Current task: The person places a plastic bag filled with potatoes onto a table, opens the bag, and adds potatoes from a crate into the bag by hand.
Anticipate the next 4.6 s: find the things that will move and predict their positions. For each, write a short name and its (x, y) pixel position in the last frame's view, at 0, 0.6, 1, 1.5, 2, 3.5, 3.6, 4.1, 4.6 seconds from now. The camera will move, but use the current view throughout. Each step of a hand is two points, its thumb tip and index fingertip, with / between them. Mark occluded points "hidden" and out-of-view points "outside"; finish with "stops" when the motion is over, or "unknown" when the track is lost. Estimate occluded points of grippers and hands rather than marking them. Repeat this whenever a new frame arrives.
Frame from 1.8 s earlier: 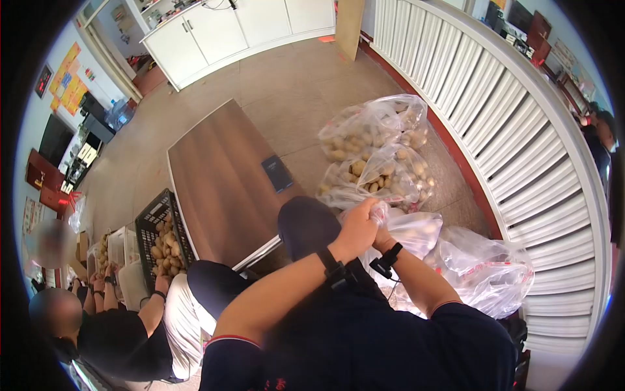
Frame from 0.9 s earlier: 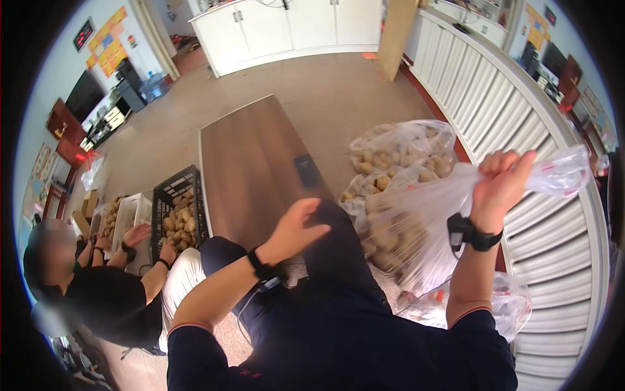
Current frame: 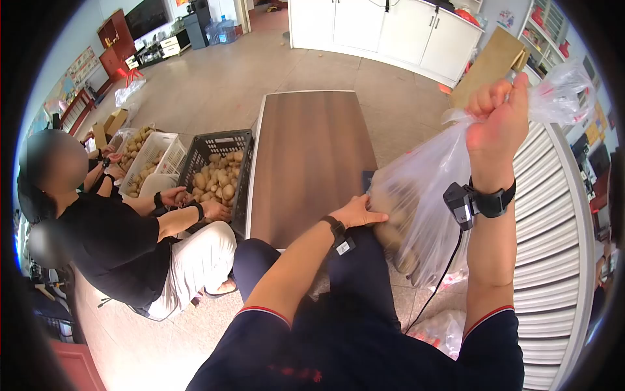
large clear plastic bag of potatoes: (420, 210) (322, 164) (295, 158) (290, 161) (297, 171) (299, 175) (298, 173) (292, 169) (288, 163)
left hand: (387, 218)/(373, 200) (336, 213)/(315, 211) (331, 203)/(328, 209) (296, 194)/(292, 210) (293, 225)/(293, 227) (291, 245)/(297, 229) (295, 235)/(302, 219) (284, 195)/(279, 175) (267, 172)/(256, 155)
right hand: (521, 77)/(502, 106) (352, 48)/(351, 94) (309, 63)/(311, 99) (312, 69)/(306, 92) (314, 159)/(311, 161) (322, 254)/(321, 251) (313, 221)/(315, 222) (311, 188)/(323, 182) (300, 172)/(308, 177)

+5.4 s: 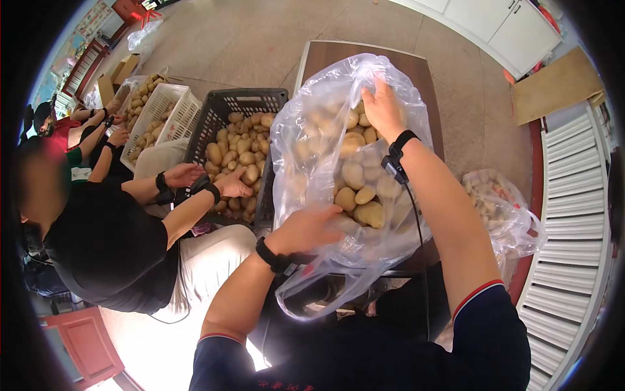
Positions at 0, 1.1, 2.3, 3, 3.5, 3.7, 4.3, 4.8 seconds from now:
large clear plastic bag of potatoes: (350, 166) (356, 174) (360, 181) (360, 176) stops
round yellow potato: hidden hidden hidden hidden hidden hidden (361, 265) (371, 242)
left hand: (338, 237)/(339, 208) (303, 195)/(294, 168) (349, 287)/(355, 264) (314, 254)/(316, 239) (300, 244)/(304, 232) (313, 229)/(318, 220) (298, 196)/(302, 193) (299, 214)/(304, 210)
right hand: (364, 92)/(375, 75) (431, 218)/(443, 217) (377, 292)/(381, 282) (383, 286)/(386, 269) (403, 262)/(401, 247) (383, 252)/(384, 242) (358, 273)/(361, 259) (374, 239)/(367, 234)

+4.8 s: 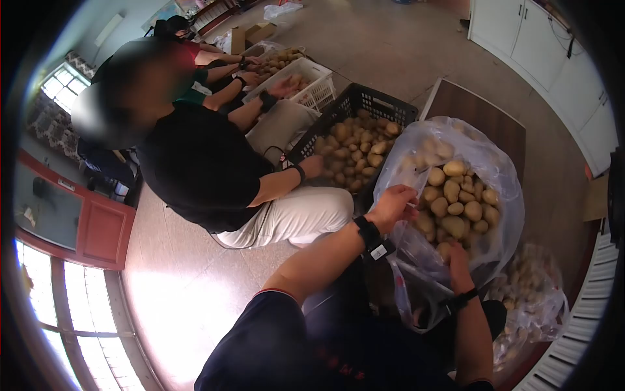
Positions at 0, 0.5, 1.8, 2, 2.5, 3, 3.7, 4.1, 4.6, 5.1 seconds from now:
round yellow potato: (445, 250) (443, 235) (365, 169) (360, 168) hidden hidden hidden hidden hidden hidden
large broad yellow potato: (453, 227) (453, 227) (453, 227) (451, 226) (457, 223) (449, 228) (408, 180) (366, 165) (353, 166) hidden
left hand: (415, 192)/(416, 194) (436, 209)/(437, 215) (359, 161)/(361, 161) (356, 163)/(359, 161) (370, 163)/(371, 162) (429, 199)/(427, 204) (402, 168)/(411, 173) (360, 157)/(367, 160) (356, 170)/(353, 171) (397, 172)/(401, 174)
right hand: (449, 247)/(444, 244) (453, 228)/(444, 231) (451, 235)/(461, 218) (451, 234)/(462, 218) (458, 227)/(466, 221) (464, 223)/(450, 233) (451, 240)/(459, 231) (444, 251)/(452, 240) (444, 251)/(450, 240) (443, 239)/(443, 232)

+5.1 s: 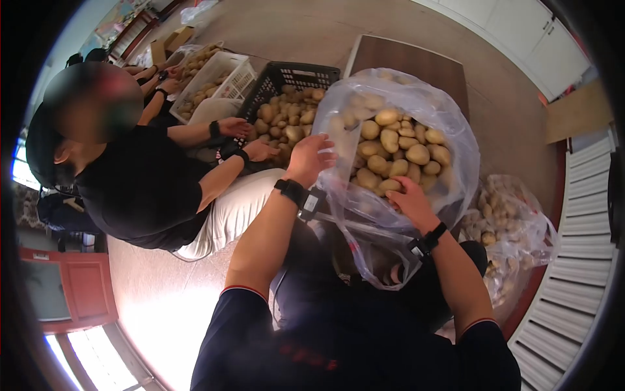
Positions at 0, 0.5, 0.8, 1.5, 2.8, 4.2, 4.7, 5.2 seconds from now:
small oval yellow potato: (390, 187) (374, 190) (365, 170) (288, 143) hidden hidden hidden hidden
oval yellow potato: hidden hidden hidden (394, 180) (378, 187) (288, 142) hidden hidden
left hand: (321, 136)/(327, 137) (380, 177)/(382, 183) (367, 157)/(371, 163) (290, 143)/(289, 138) (376, 167)/(375, 166) (283, 141)/(284, 139) (289, 146)/(292, 149) (298, 135)/(300, 133)
right hand: (390, 191)/(389, 183) (380, 192)/(378, 191) (397, 180)/(397, 162) (398, 190)/(397, 173) (389, 181)/(385, 202) (408, 187)/(417, 167) (410, 185)/(420, 172) (405, 178)/(421, 170)

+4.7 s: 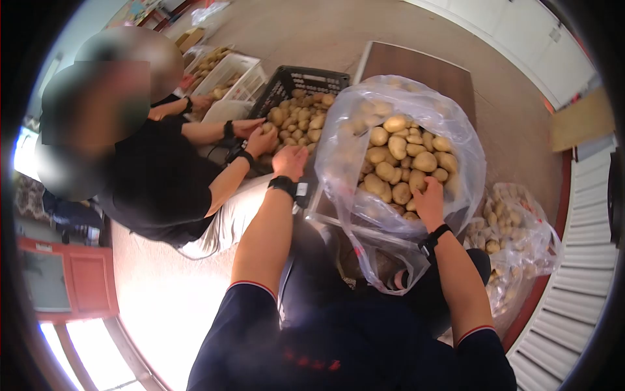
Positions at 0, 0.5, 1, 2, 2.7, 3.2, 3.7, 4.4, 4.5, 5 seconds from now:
large oblong yellow potato: (417, 182) (417, 180) (411, 179) (383, 184) (317, 136) (299, 145) (295, 147) hidden hidden hidden
plump yellow potato: hidden hidden hidden hidden hidden hidden hidden (413, 191) (412, 187) (393, 190)
left hand: (299, 149)/(301, 153) (308, 139)/(310, 137) (326, 140)/(328, 138) (384, 175)/(384, 176) (308, 133)/(315, 131) (291, 143)/(293, 140) (305, 150)/(293, 148) (310, 143)/(311, 141) (315, 140)/(317, 139) (364, 160)/(366, 163)
right hand: (417, 191)/(427, 179) (412, 185)/(428, 177) (409, 187)/(419, 174) (396, 185)/(390, 180) (414, 188)/(421, 169) (413, 191)/(421, 172) (414, 194)/(420, 175) (412, 199)/(415, 180) (410, 196)/(416, 176) (400, 177)/(388, 191)

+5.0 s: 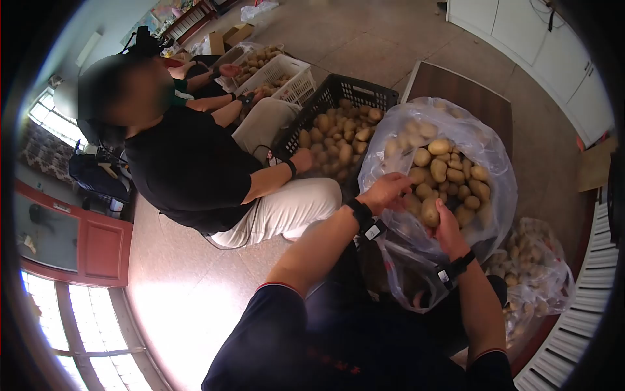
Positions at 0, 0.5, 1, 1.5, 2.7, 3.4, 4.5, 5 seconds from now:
plump yellow potato: (431, 211) (418, 206) (386, 160) (344, 154) (354, 150) hidden hidden hidden
long yellow potato: (413, 204) (413, 204) (413, 204) (413, 204) (411, 209) (430, 206) (402, 178) (349, 154)
left hand: (409, 178)/(409, 182) (425, 193)/(428, 202) (377, 148)/(386, 152) (335, 147)/(339, 147) (348, 152)/(350, 153) (382, 162)/(386, 164) (401, 163)/(406, 170) (342, 150)/(348, 149)
right hand: (440, 199)/(427, 211) (431, 195)/(421, 205) (428, 210)/(424, 197) (419, 220)/(408, 206) (420, 224)/(412, 210) (433, 210)/(432, 195) (443, 206)/(444, 200) (432, 222)/(438, 206)

